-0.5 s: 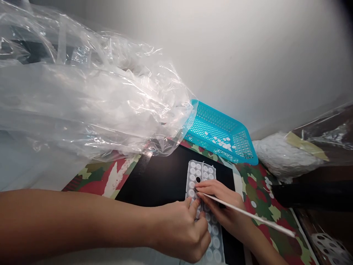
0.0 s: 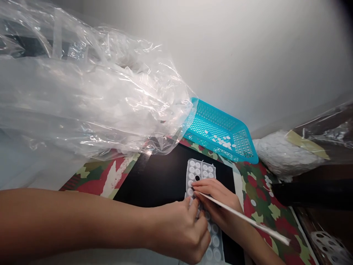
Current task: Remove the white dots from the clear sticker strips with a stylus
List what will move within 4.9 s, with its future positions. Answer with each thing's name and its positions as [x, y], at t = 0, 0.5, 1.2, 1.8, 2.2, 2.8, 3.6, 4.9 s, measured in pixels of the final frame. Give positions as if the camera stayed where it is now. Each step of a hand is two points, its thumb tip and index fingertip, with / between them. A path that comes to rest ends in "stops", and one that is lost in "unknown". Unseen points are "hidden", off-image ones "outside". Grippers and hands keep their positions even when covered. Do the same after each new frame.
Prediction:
long white stylus: [240, 215] [248, 209] [249, 207] [241, 215] [228, 236] [249, 210] [241, 206] [239, 204]
left hand: [203, 235]/[204, 225] [198, 228]/[201, 207] [198, 229]/[201, 208] [197, 229]/[201, 207] [198, 229]/[201, 207] [197, 229]/[201, 208] [198, 229]/[201, 203] [194, 226]/[199, 202]
right hand: [202, 195]/[194, 195] [205, 194]/[198, 193] [204, 196]/[201, 195] [201, 194]/[196, 195] [199, 201]/[190, 192] [208, 186]/[202, 184] [201, 193]/[199, 193] [204, 195]/[199, 196]

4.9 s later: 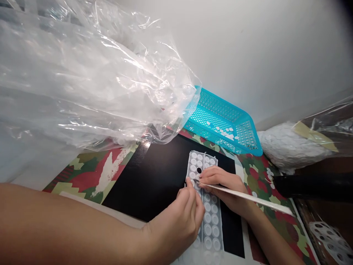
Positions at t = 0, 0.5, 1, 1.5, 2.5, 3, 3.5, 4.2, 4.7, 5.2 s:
long white stylus: [243, 196] [245, 195] [243, 193] [246, 202] [245, 199] [251, 193] [247, 199] [243, 211] [243, 208] [246, 209]
left hand: [194, 217]/[200, 194] [193, 216]/[199, 193] [196, 217]/[200, 193] [195, 216]/[201, 192] [195, 216]/[200, 192] [193, 226]/[198, 204] [198, 230]/[208, 201] stops
right hand: [205, 187]/[200, 188] [207, 186]/[203, 186] [199, 180]/[197, 182] [200, 183]/[197, 185] [199, 183]/[197, 184] [209, 180]/[209, 180] [205, 186]/[201, 186] [205, 185]/[196, 180] [206, 181]/[198, 179] [206, 182]/[197, 177]

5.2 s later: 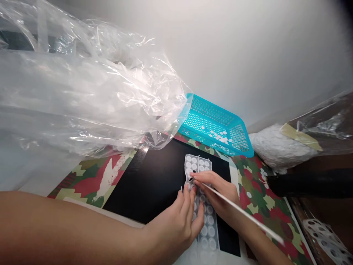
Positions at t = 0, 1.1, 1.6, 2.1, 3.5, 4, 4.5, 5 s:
long white stylus: [236, 207] [256, 195] [240, 198] [241, 203] [249, 192] [248, 194] [250, 199] [245, 212]
left hand: [194, 232]/[203, 203] [194, 233]/[204, 203] [194, 231]/[203, 202] [196, 231]/[204, 202] [203, 232]/[205, 203] [207, 235]/[208, 193] [205, 231]/[208, 193] [205, 232]/[207, 194]
right hand: [201, 184]/[192, 179] [213, 179]/[211, 178] [203, 189]/[200, 188] [203, 190]/[199, 190] [213, 185]/[211, 185] [211, 188]/[210, 188] [211, 190]/[209, 190] [211, 188]/[205, 186]

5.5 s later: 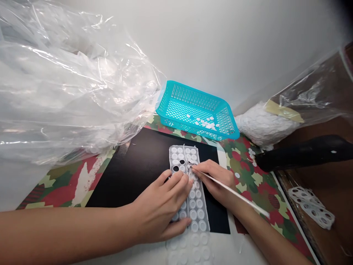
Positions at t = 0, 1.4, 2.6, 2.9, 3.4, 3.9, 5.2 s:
long white stylus: [231, 191] [236, 184] [237, 183] [236, 186] [237, 188] [235, 201] [259, 172]
left hand: [192, 220]/[193, 184] [191, 220]/[193, 183] [192, 220]/[192, 186] [192, 221]/[193, 186] [191, 221]/[192, 183] [191, 219]/[191, 183] [194, 236]/[203, 191]
right hand: [197, 173]/[192, 172] [197, 175]/[196, 179] [204, 176]/[198, 178] [204, 175]/[195, 176] [201, 180]/[196, 180] [200, 180]/[191, 177] [215, 159]/[214, 159]

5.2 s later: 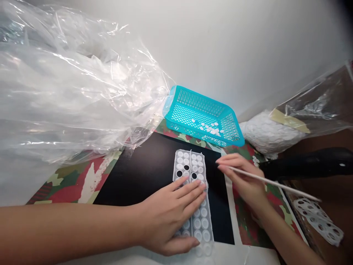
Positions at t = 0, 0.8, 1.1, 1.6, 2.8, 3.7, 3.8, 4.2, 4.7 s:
long white stylus: [267, 181] [249, 199] [248, 201] [250, 192] [251, 184] [256, 191] [254, 183] [269, 154] [239, 182]
left hand: [199, 243]/[208, 197] [196, 213]/[207, 189] [195, 213]/[207, 190] [195, 215]/[207, 190] [194, 215]/[205, 192] [193, 220]/[207, 190] [193, 221]/[207, 189] [193, 222]/[206, 190] [169, 219]/[188, 194]
right hand: [221, 165]/[219, 166] [209, 182]/[207, 184] [208, 183]/[206, 186] [209, 182]/[208, 187] [216, 183]/[210, 187] [214, 177]/[209, 175] [216, 172]/[213, 170] [233, 137]/[230, 137] [198, 172]/[196, 173]

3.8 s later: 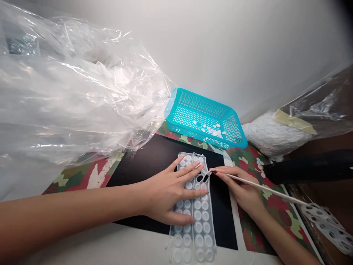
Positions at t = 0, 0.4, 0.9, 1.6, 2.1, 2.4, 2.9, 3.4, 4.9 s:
long white stylus: [258, 186] [272, 156] [240, 185] [220, 203] [227, 201] [228, 197] [229, 201] [226, 212] [233, 200]
left hand: [195, 224]/[208, 192] [194, 224]/[208, 193] [170, 221]/[189, 197] [165, 226]/[185, 197] [165, 223]/[184, 199] [165, 221]/[185, 201] [165, 222]/[185, 201] [164, 222]/[184, 200] [167, 234]/[186, 201]
right hand: [217, 174]/[214, 172] [234, 139]/[232, 139] [200, 175]/[197, 175] [185, 189]/[182, 194] [189, 193]/[187, 198] [192, 196]/[188, 198] [192, 197]/[187, 197] [188, 194]/[180, 191] [194, 190]/[192, 194]

